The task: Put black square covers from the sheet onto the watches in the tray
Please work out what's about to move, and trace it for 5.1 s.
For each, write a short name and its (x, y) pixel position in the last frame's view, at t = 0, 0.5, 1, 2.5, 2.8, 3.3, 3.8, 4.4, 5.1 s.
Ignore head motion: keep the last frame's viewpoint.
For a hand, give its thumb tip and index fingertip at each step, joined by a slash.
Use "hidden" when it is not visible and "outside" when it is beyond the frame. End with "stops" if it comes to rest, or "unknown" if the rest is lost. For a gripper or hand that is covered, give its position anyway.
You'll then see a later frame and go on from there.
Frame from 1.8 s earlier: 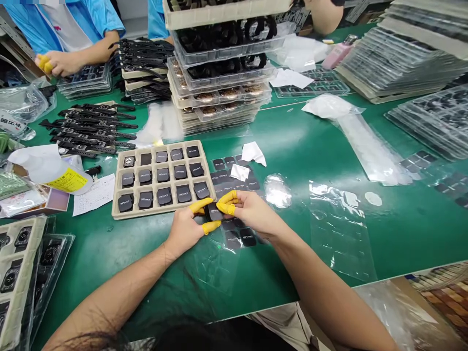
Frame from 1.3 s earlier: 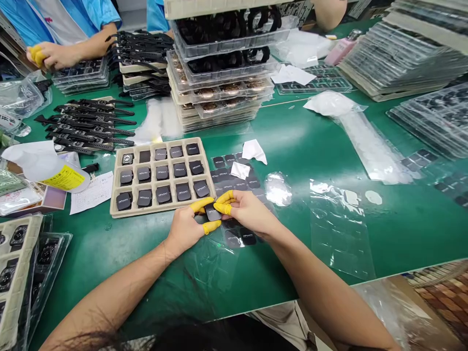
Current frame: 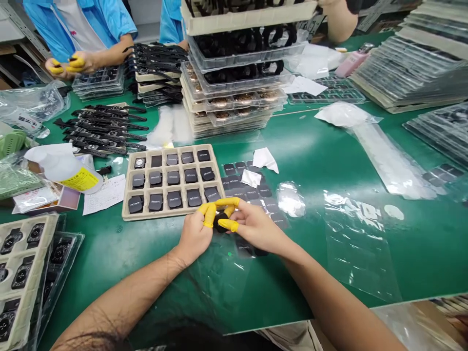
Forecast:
black square watch body: (221, 221) (154, 155) hidden (155, 159) stops
black square watch body: (140, 163) (140, 163) hidden (212, 217) (214, 218) (215, 216) (209, 221) (215, 216) (211, 223)
small crumpled white wipe: (251, 178) (251, 178) (251, 178) (251, 178) (251, 178) (251, 178) (216, 217) (226, 203) (233, 187)
black square cover: (221, 220) (153, 154) hidden hidden hidden hidden hidden hidden hidden
right hand: (221, 220)/(217, 206) (159, 158)/(157, 149) (128, 166)/(135, 157) (230, 215)/(224, 217) (227, 215)/(224, 217) (275, 173)/(276, 169) (227, 215)/(224, 217) (233, 198)/(232, 200) unknown

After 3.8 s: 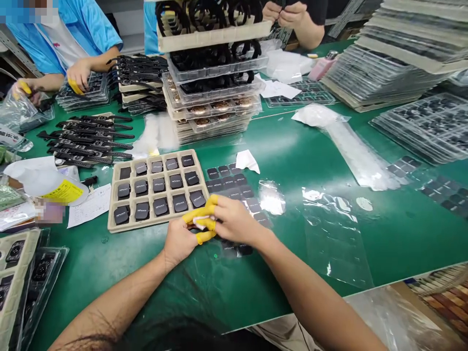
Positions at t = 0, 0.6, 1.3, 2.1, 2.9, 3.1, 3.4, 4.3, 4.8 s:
black square watch body: (197, 226) (203, 220) (199, 228) (201, 215) (204, 213) (205, 213) (205, 217) (202, 227) (206, 218)
small crumpled white wipe: (200, 222) (211, 207) (216, 192) (222, 177) (222, 177) (222, 177) (222, 177) (198, 229) (220, 192)
sheet of black square covers: hidden hidden hidden (234, 189) (235, 194) (274, 192) (231, 196) (205, 237) (205, 237)
empty clear backing sheet: (208, 273) (208, 273) (208, 273) (329, 227) (318, 225) stops
left hand: (215, 234)/(209, 212) (215, 232)/(206, 210) (214, 232)/(206, 211) (212, 231)/(201, 206) (214, 235)/(204, 208) stops
right hand: (209, 220)/(206, 221) (214, 203)/(214, 205) unknown

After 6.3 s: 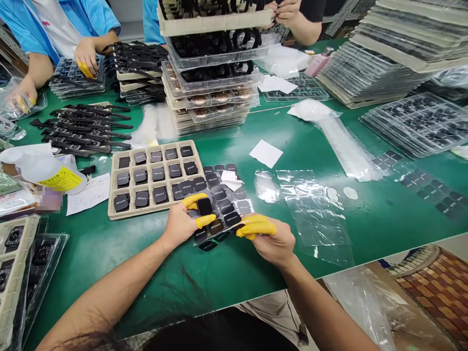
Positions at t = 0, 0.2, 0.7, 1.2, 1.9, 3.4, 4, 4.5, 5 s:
black square watch body: (205, 207) (205, 207) (206, 209) (205, 207) (207, 210) (207, 210) (208, 210) (197, 188) (126, 156)
black square cover: (233, 219) (232, 221) (227, 215) (219, 212) (207, 208) (207, 209) (208, 209) (200, 188) hidden
right hand: (244, 227)/(238, 230) (243, 227)/(237, 226) (237, 220)/(233, 216) unknown

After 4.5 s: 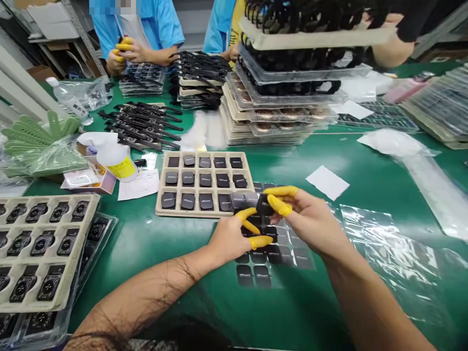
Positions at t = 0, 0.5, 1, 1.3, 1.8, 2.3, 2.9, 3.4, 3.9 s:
black square watch body: (189, 160) (189, 160) (189, 160) (189, 160) (186, 159) (183, 155) (371, 148) (383, 145) (371, 148)
black square watch body: (265, 205) (181, 154) (171, 160) (171, 160) (168, 159) (166, 160) (360, 134) (373, 133) (359, 137)
beige compartment tray of watches: (205, 182) (205, 182) (205, 182) (203, 180) (201, 181) (201, 176) (378, 197) (379, 168) (365, 172)
sheet of black square covers: (267, 230) (267, 230) (269, 240) (267, 244) (267, 245) (269, 245) (279, 246) (280, 249) (272, 245)
right hand: (259, 199)/(256, 196) (186, 153)/(187, 148) (236, 176)/(242, 174) (236, 172)/(245, 172) (231, 171)/(240, 173) (239, 160)/(238, 162) outside/(460, 214) (433, 178)/(406, 178) (404, 196)/(405, 200)

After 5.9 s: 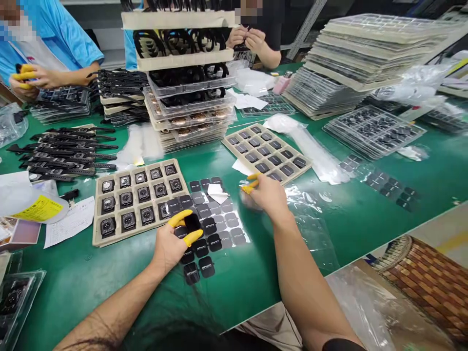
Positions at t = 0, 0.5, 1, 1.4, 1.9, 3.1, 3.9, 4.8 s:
black square watch body: (192, 223) (193, 223) (191, 225) (192, 223) (192, 225) (197, 231) (182, 216) (180, 217)
small crumpled white wipe: (217, 193) (208, 202) (189, 222) (204, 203) (205, 206) hidden (221, 189) (221, 189)
sheet of black square covers: (194, 224) (194, 224) (194, 224) (194, 224) (194, 224) (205, 220) (199, 227) (197, 234)
left hand: (199, 232)/(191, 213) (200, 234)/(192, 214) (199, 234)/(192, 214) (199, 233)/(190, 214) (200, 235)/(191, 214) (202, 240)/(193, 221) (188, 224)/(177, 206) (187, 225)/(176, 206)
right hand: (241, 187)/(243, 180) (208, 208)/(206, 208) (197, 214)/(195, 215) (199, 208)/(197, 208) (207, 200)/(205, 200) (210, 195)/(213, 184) (202, 202)/(202, 191) (197, 201)/(196, 192)

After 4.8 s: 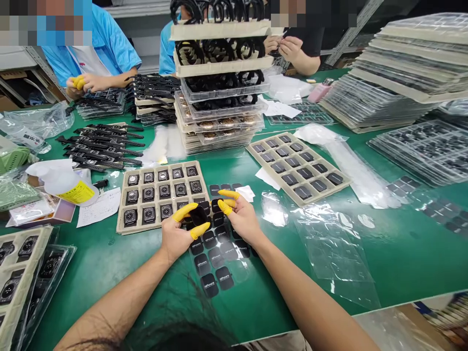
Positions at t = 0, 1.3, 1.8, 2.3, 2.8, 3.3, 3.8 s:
black square watch body: (198, 216) (204, 221) (206, 225) stops
sheet of black square covers: (216, 236) (217, 253) stops
black square cover: (217, 205) (212, 220) (208, 224) stops
left hand: (205, 225)/(195, 206) (212, 231)/(205, 211) (212, 234)/(208, 213) stops
right hand: (218, 203)/(217, 194) (215, 218)/(219, 212) (207, 222)/(213, 218) stops

